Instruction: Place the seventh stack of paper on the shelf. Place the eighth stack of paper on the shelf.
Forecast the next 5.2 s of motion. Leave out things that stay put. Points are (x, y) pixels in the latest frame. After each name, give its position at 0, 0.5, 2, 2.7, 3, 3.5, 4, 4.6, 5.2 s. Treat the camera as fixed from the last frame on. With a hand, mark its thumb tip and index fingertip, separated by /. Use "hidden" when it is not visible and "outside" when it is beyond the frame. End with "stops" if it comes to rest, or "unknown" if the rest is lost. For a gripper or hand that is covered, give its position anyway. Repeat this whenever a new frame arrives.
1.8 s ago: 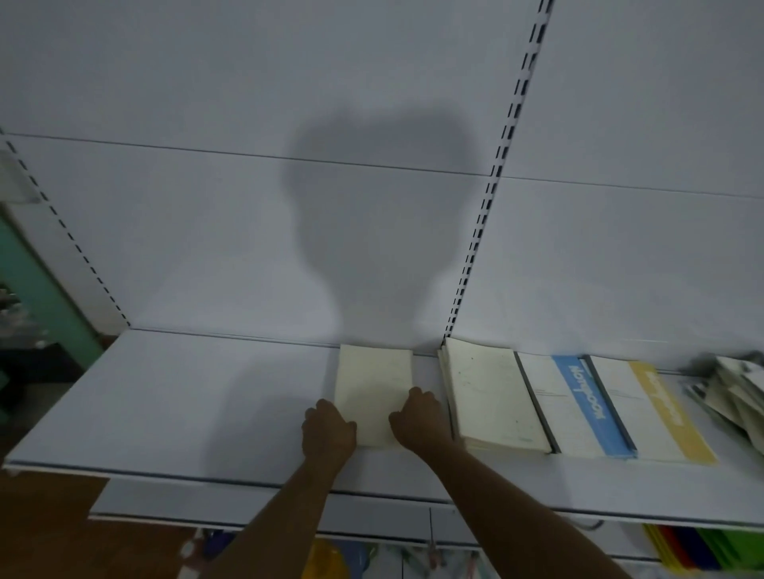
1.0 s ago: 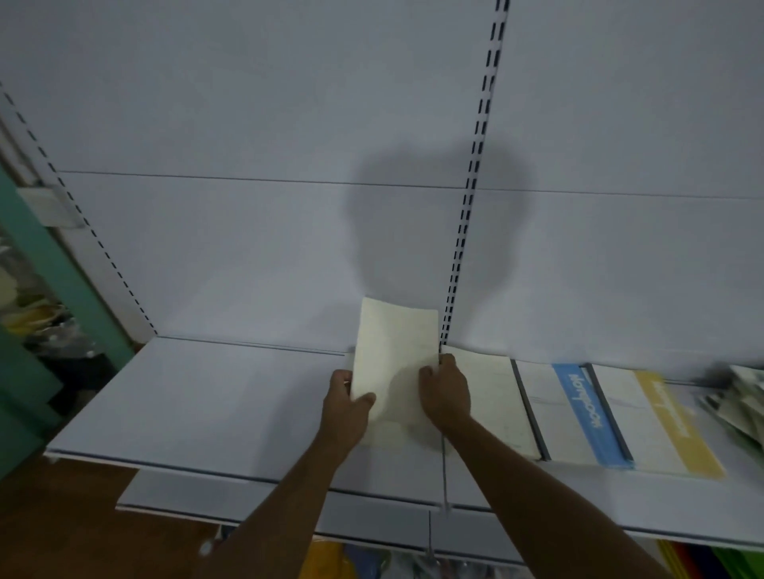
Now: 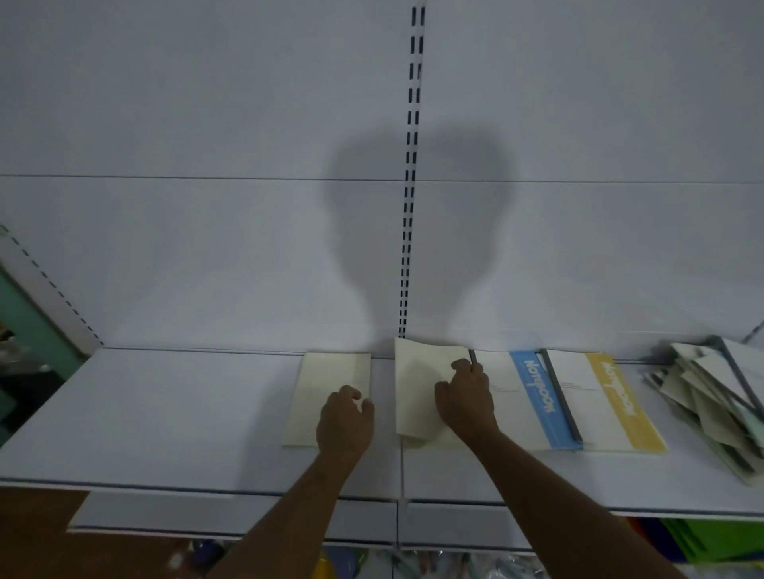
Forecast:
plain cream notebook: (326, 394) (301, 397) (426, 388) (431, 391) (422, 387) stops
left hand: (366, 393)/(357, 391) (315, 427)/(283, 418) (397, 401)/(385, 396) (407, 405)/(389, 392) (474, 380)/(464, 371) outside/(759, 433) outside outside outside
right hand: (446, 383)/(455, 365) (356, 385)/(358, 373) (446, 390)/(461, 389) (466, 398)/(480, 385) (531, 383)/(542, 372) outside outside outside outside

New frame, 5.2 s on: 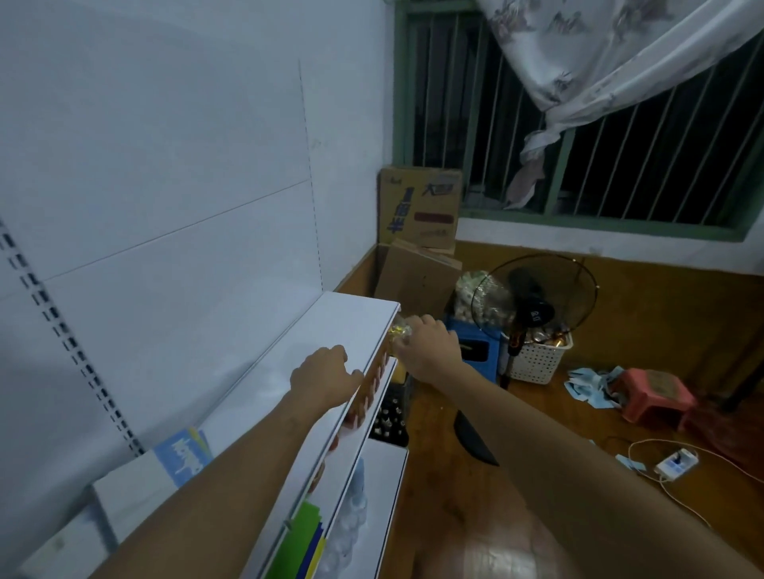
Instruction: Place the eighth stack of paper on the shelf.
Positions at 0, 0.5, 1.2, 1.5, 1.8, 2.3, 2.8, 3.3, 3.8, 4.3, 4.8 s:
bunch of blue-striped white notebooks: (153, 481) (153, 481) (174, 504) (161, 521) (138, 534) (93, 520) (42, 517) (74, 498) (58, 505) outside outside
left hand: (361, 365)/(344, 351) (234, 373)/(221, 378) (150, 515)/(61, 570) (139, 537)/(54, 578) (105, 553)/(19, 574) (14, 565)/outside outside (15, 542)/outside outside outside outside
right hand: (397, 334)/(406, 320) (259, 345)/(266, 334) (178, 469)/(190, 440) (164, 488)/(174, 457) (145, 494)/(160, 460) (99, 474)/(121, 440) (59, 475)/(66, 447) (101, 462)/(116, 443) (84, 463)/(92, 455) outside outside

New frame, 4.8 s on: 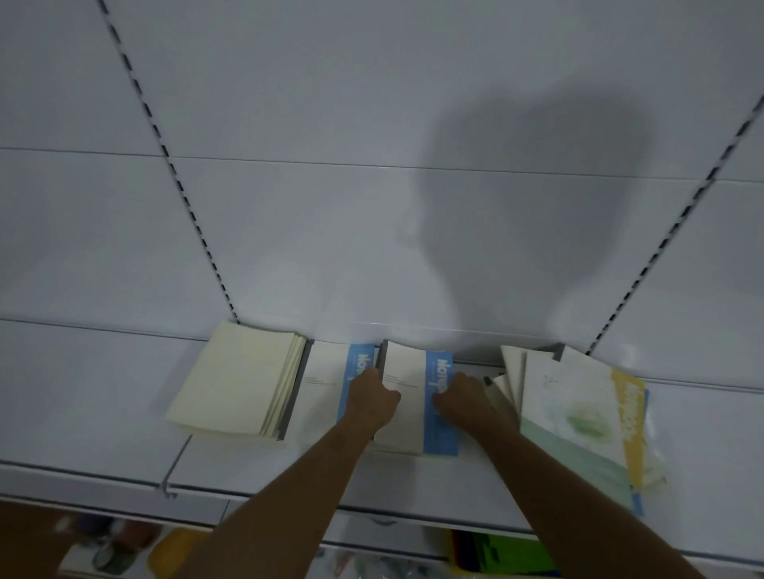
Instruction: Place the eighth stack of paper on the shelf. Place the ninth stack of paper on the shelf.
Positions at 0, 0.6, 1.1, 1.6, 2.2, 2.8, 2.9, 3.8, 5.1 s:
bunch of blue-striped white notebooks: (417, 400) (406, 398) (359, 391) (336, 390) (328, 389) stops
yellow-striped white notebook: hidden hidden (399, 380) (375, 382) hidden hidden hidden hidden hidden
green watercolor notebook: (575, 424) (575, 424) (575, 424) (575, 424) (575, 424) (571, 428) (578, 430) (438, 388) (412, 395)
yellow-striped white notebook: (618, 404) (618, 404) (618, 404) (618, 404) (618, 404) (618, 404) (618, 404) (618, 404) (604, 419)
left hand: (395, 395)/(385, 387) (381, 387)/(372, 376) (325, 376)/(326, 374) (310, 384)/(297, 371) (371, 388)/(356, 370) (510, 385)/(490, 389) (551, 402)/(513, 397) (409, 378)/(390, 371) (588, 410)/(542, 390)
right hand: (435, 389)/(451, 385) (424, 391)/(439, 383) (409, 374)/(424, 361) (418, 381)/(429, 372) (485, 367)/(489, 360) (585, 387)/(620, 386) (594, 391)/(627, 394) (457, 362)/(476, 344) (632, 393)/(653, 391)

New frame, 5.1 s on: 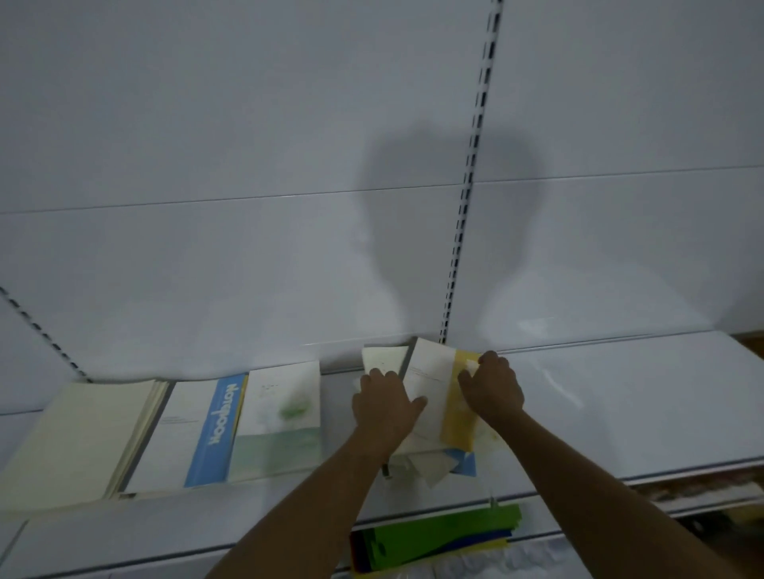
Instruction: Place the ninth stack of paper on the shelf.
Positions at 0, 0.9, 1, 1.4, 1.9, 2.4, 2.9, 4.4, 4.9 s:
yellow-striped white notebook: (439, 398) (392, 362) (344, 363) (203, 415) (190, 427) stops
speckled cream notebook: hidden (418, 400) (418, 400) (418, 400) (418, 400) (418, 400) (422, 396) (87, 427) (91, 435)
left hand: (424, 393)/(392, 382) (373, 377)/(344, 364) (327, 382)/(296, 371) (180, 432)/(149, 424) (165, 441)/(138, 435) (294, 384)/(285, 384) (420, 414)/(378, 389) (44, 439)/(23, 422) (46, 446)/(23, 432)
right hand: (464, 369)/(483, 363) (411, 353)/(424, 341) (366, 357)/(378, 345) (234, 405)/(246, 387) (216, 413)/(231, 409) (314, 364)/(317, 356) (427, 392)/(463, 377) (104, 430)/(126, 405) (95, 436)/(126, 413)

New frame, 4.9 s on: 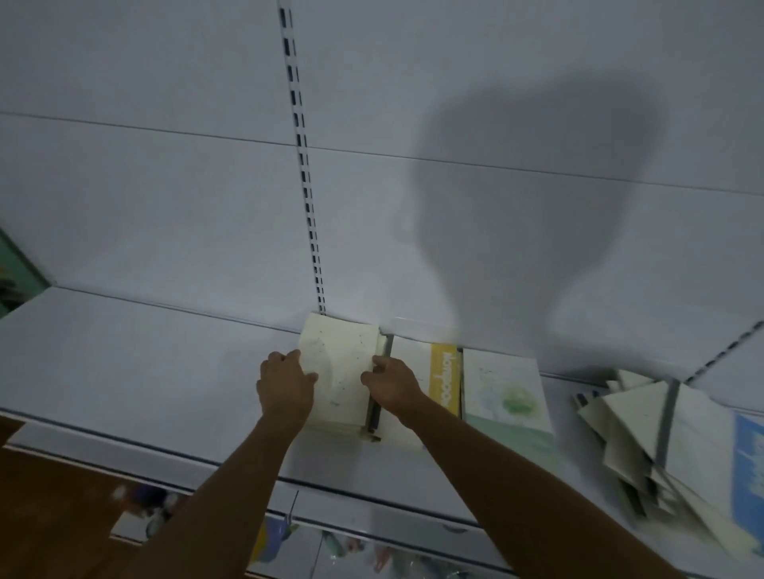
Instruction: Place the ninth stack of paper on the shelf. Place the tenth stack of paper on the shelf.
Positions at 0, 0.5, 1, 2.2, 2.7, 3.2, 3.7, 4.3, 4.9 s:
blue-striped white notebook: (716, 454) (716, 454) (676, 452) (433, 386) (423, 394) stops
speckled cream notebook: (636, 415) (636, 415) (636, 415) (636, 415) (636, 415) (636, 415) (690, 465) (666, 442) (531, 392)
left hand: (314, 369)/(293, 350) (423, 357)/(416, 345) (717, 440)/(673, 437) (423, 401)/(391, 382) (413, 401)/(384, 385) (571, 409)/(551, 414) (699, 477)/(656, 454) (648, 443)/(647, 429) (496, 384)/(491, 369)
right hand: (364, 375)/(374, 359) (512, 356)/(504, 350) (752, 428)/outside (460, 385)/(475, 369) (449, 385)/(456, 372) (608, 387)/(609, 375) (719, 452)/(743, 451) (700, 427)/(718, 425) (562, 387)/(578, 381)

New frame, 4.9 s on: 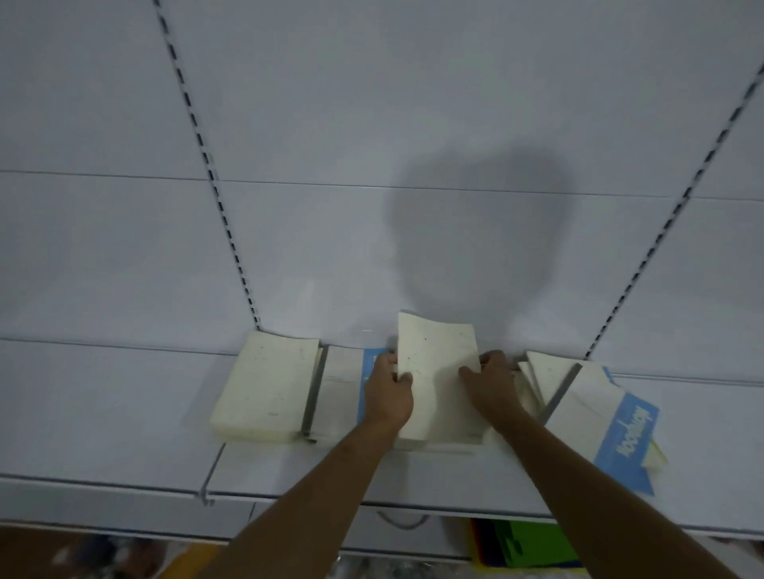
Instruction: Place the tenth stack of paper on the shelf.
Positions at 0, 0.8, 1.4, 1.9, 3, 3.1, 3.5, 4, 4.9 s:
speckled cream notebook: (439, 377) (146, 370) (172, 390) (183, 394) stops
blue-striped white notebook: (598, 424) hidden hidden hidden (589, 422) (591, 416) (460, 366) (356, 394) (346, 395)
speckled cream notebook: (550, 372) (550, 372) (550, 372) (550, 372) (550, 372) (550, 372) (550, 372) (550, 372) (583, 410)
left hand: (404, 373)/(400, 360) (105, 366)/(107, 356) (143, 397)/(139, 385) (153, 389)/(150, 381) (576, 437)/(552, 424) (578, 438)/(557, 424) (438, 401)/(418, 390) (336, 423)/(312, 405) (543, 410)/(524, 405)
right hand: (462, 368)/(477, 362) (173, 364)/(186, 358) (174, 387)/(207, 388) (162, 364)/(183, 359) (619, 419)/(653, 433) (620, 411)/(653, 421) (483, 371)/(502, 350) (371, 393)/(384, 380) (585, 391)/(598, 386)

